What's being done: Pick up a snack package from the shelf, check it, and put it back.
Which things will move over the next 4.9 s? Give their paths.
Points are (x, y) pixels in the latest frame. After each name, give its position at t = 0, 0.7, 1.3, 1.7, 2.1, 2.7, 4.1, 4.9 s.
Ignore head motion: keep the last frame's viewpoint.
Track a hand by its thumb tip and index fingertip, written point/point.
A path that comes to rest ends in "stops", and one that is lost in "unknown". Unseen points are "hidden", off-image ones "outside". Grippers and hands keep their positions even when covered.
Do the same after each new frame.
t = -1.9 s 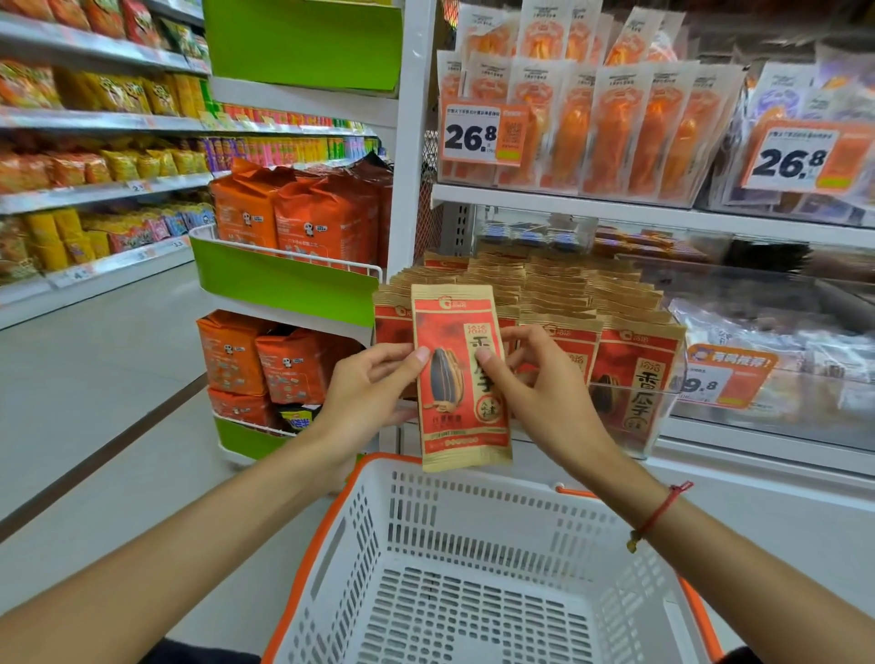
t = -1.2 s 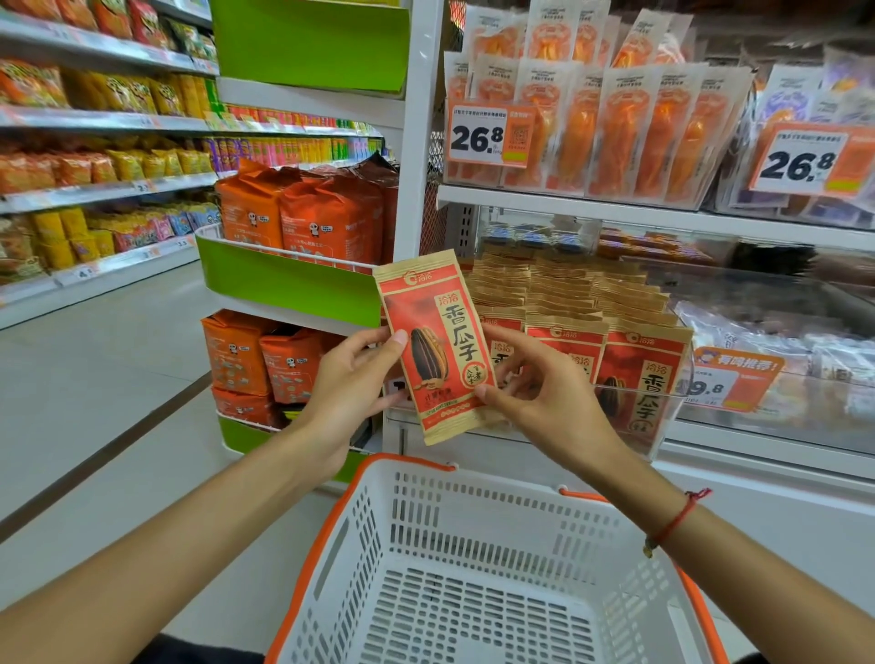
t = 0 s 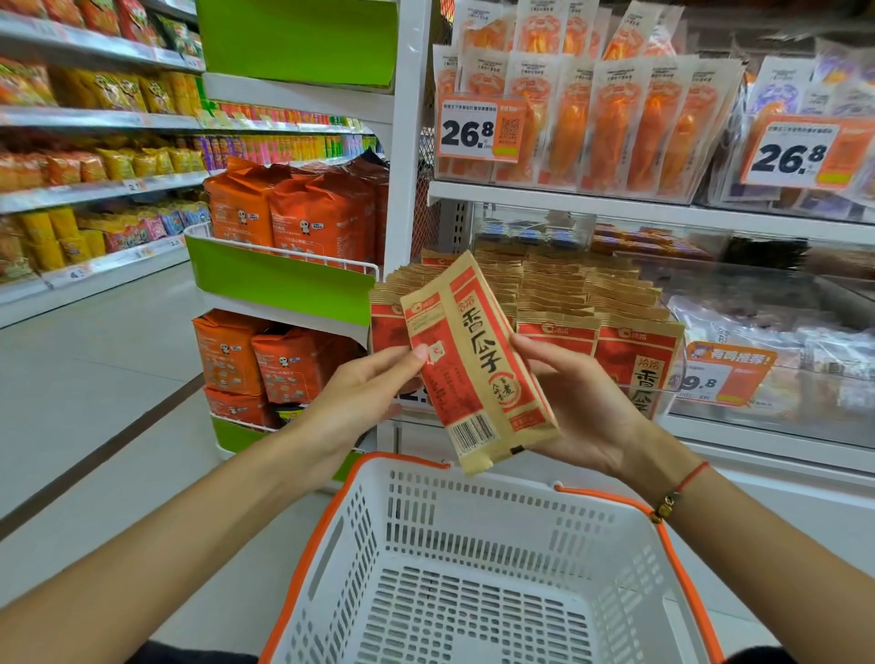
red and tan sunflower seed packet: (479, 363) (469, 402) (465, 396) (433, 345) (432, 337) (418, 322) (496, 210) (445, 250)
left hand: (426, 348)/(446, 352) (440, 372)/(441, 357) (439, 377)/(447, 359) (396, 330)/(409, 325) (396, 327)/(410, 318) (419, 317)/(419, 315) (451, 256)/(441, 268) (438, 250)/(436, 258)
right hand: (505, 343)/(456, 350) (502, 336)/(493, 342) (500, 338)/(488, 341) (469, 389)/(464, 359) (474, 381)/(469, 345) (476, 351)/(456, 327) (498, 225)/(512, 218) (456, 255)/(468, 263)

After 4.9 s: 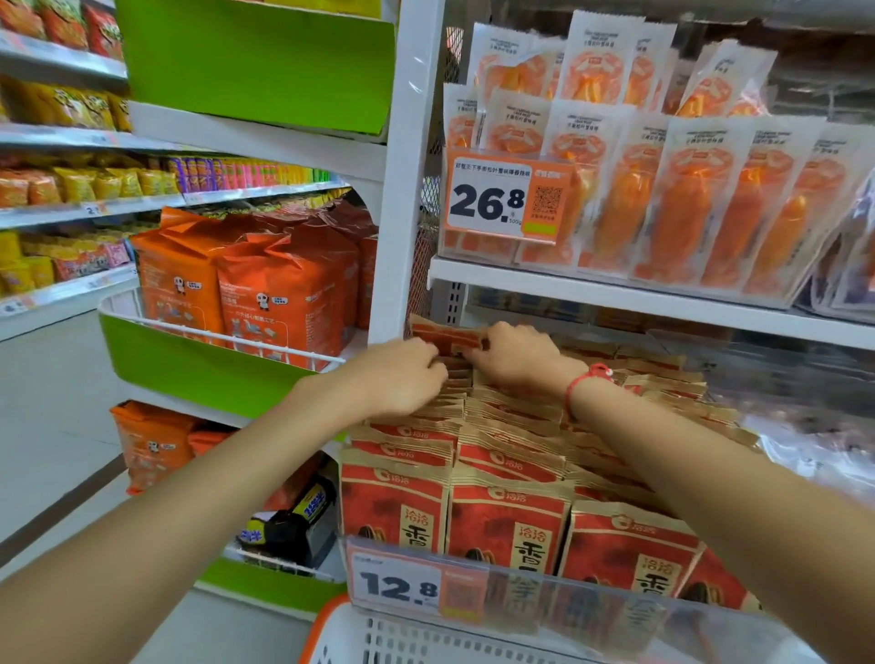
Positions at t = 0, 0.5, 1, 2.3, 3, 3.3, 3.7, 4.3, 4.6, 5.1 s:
red and tan sunflower seed packet: (500, 548) (500, 548) (500, 548) (500, 548) (500, 548) (500, 548) (508, 546) (546, 446) (550, 499) (499, 632)
left hand: (441, 351)/(437, 354) (438, 358)/(432, 309) (457, 353)/(441, 332) (429, 379)/(437, 362) (447, 376)/(442, 347) (444, 379)/(437, 353) (498, 469)/(508, 427) (517, 482)/(481, 411) (534, 564)/(488, 472) (482, 652)/(475, 602)
right hand: (463, 347)/(476, 354) (462, 337)/(475, 336) (479, 333)/(486, 333) (449, 363)/(449, 336) (483, 392)/(482, 366) (505, 519)/(485, 415) (533, 499)/(539, 470) (617, 409)/(616, 350) (602, 550)/(597, 447) (536, 634)/(527, 587)

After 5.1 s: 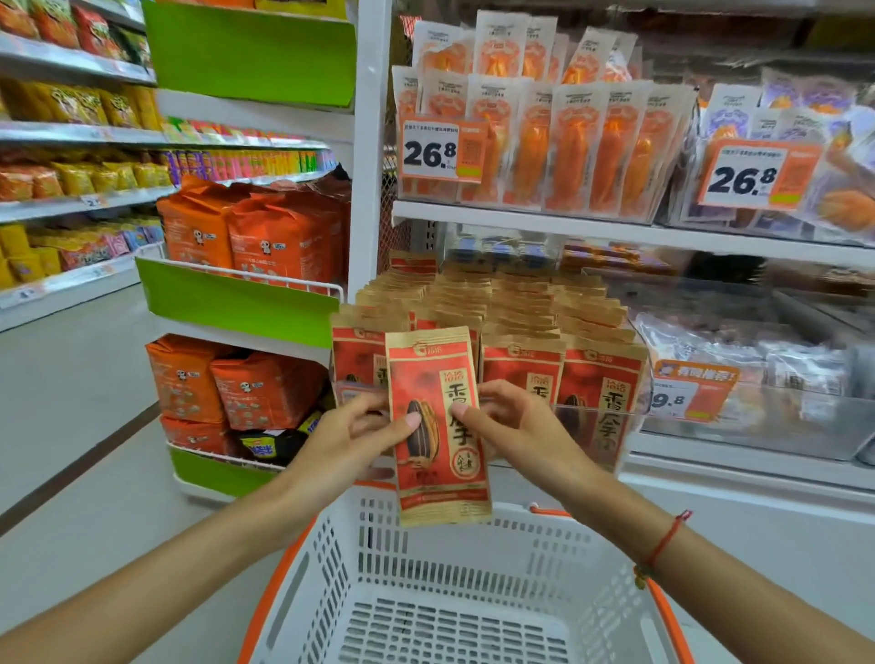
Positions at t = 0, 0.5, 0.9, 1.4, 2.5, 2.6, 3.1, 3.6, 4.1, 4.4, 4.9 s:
red and tan sunflower seed packet: (437, 426) (442, 430) (413, 383) (435, 415) (455, 452) (462, 448) (435, 423) (403, 388) (428, 399) (443, 411) (432, 335)
left hand: (419, 415)/(418, 399) (425, 406)/(427, 400) (390, 364)/(394, 363) (402, 396)/(405, 397) (427, 429)/(430, 414) (432, 435)/(434, 412) (409, 412)/(404, 384) (380, 390)/(373, 367) (432, 416)/(427, 392) (420, 411)/(418, 356) (405, 342)/(391, 314)
right hand: (453, 407)/(453, 394) (457, 380)/(444, 389) (431, 425)/(432, 395) (423, 478)/(430, 420) (472, 380)/(484, 380) (476, 374)/(485, 377) (460, 388)/(467, 356) (449, 421)/(443, 355) (425, 469)/(445, 364) (459, 470)/(442, 403) (478, 357)/(482, 322)

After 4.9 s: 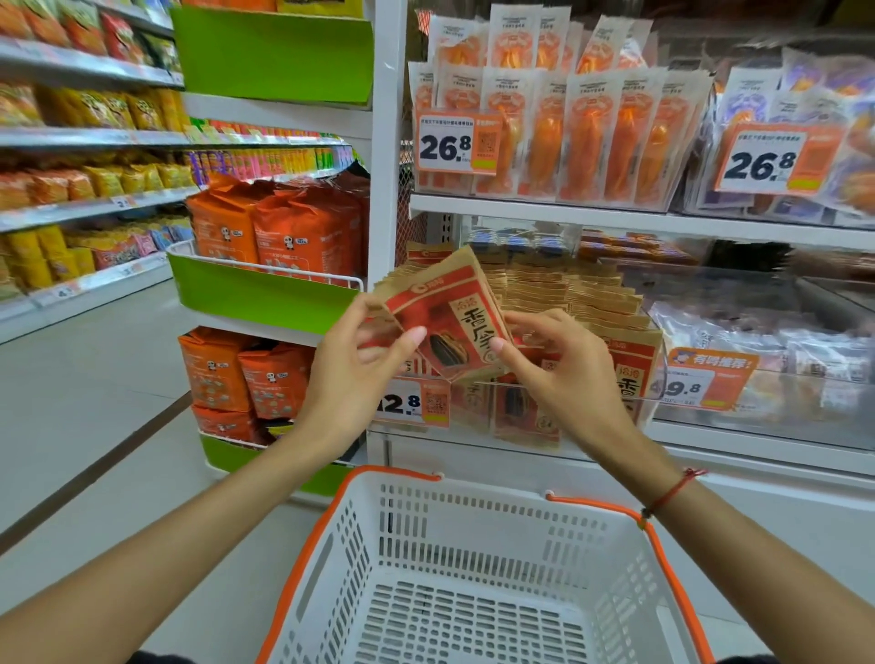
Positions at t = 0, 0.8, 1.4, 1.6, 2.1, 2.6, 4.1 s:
red and tan sunflower seed packet: (448, 322) (449, 322) (459, 373) (459, 373) (459, 373) (459, 373) (444, 419)
left hand: (423, 327)/(410, 300) (427, 312)/(415, 285) (420, 337)/(433, 284) (419, 350)/(435, 305) (408, 374)/(429, 306) (414, 359)/(433, 290) (415, 405)/(424, 405)
right hand: (493, 341)/(497, 309) (470, 343)/(493, 322) (488, 320)/(487, 302) (474, 337)/(483, 323) (471, 314)/(477, 318) (467, 293)/(472, 298) (463, 358)/(481, 339)

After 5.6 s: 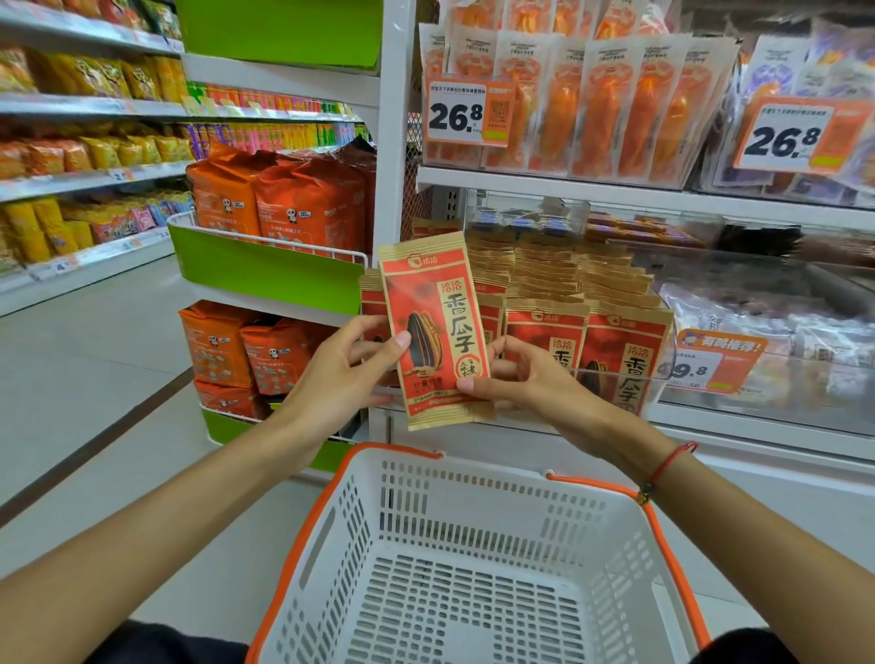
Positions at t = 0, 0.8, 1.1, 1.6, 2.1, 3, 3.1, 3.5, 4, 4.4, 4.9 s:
red and tan sunflower seed packet: (435, 330) (442, 370) (457, 333) (440, 345) (460, 377) (425, 322) (428, 325) (453, 328) (445, 307) (455, 199) (449, 211)
left hand: (406, 329)/(401, 313) (426, 367)/(431, 341) (449, 342)/(457, 327) (406, 342)/(408, 312) (422, 364)/(425, 329) (392, 324)/(386, 309) (396, 327)/(391, 314) (443, 341)/(440, 331) (404, 301)/(408, 282) (413, 201)/(410, 198) (413, 209)/(405, 205)
right hand: (460, 381)/(474, 365) (429, 421)/(473, 384) (431, 400)/(490, 349) (465, 345)/(477, 299) (490, 323)/(497, 333) (473, 345)/(474, 299) (458, 350)/(473, 299) (445, 375)/(474, 311) (473, 304)/(439, 300) (500, 164)/(468, 173) (469, 215)/(468, 196)

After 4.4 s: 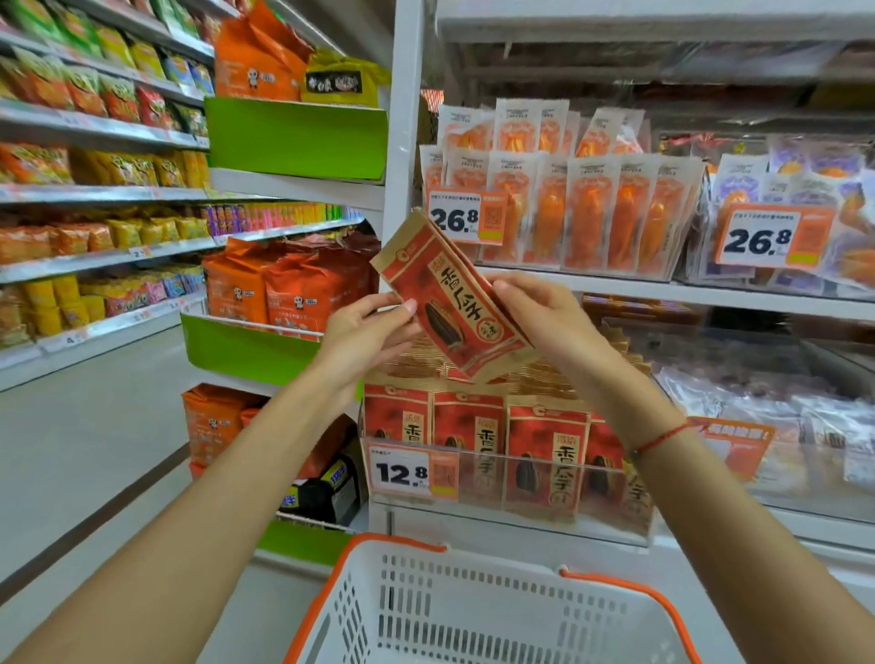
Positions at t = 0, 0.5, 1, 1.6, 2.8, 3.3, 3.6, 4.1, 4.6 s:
red and tan sunflower seed packet: (454, 301) (448, 309) (458, 325) (467, 371) (474, 379) (476, 343) (481, 323) (477, 290) (457, 456)
left hand: (414, 304)/(411, 299) (414, 309)/(407, 303) (432, 313)/(425, 320) (455, 343)/(451, 348) (449, 362)/(450, 373) (458, 351)/(447, 318) (462, 316)/(453, 299) (444, 264)/(437, 234) (431, 435)/(432, 426)
right hand: (495, 275)/(465, 281) (468, 315)/(466, 296) (474, 338)/(480, 322) (465, 348)/(470, 352) (481, 366)/(490, 362) (492, 305)/(498, 309) (496, 279)/(517, 263) (496, 290)/(498, 278) (481, 456)/(476, 439)

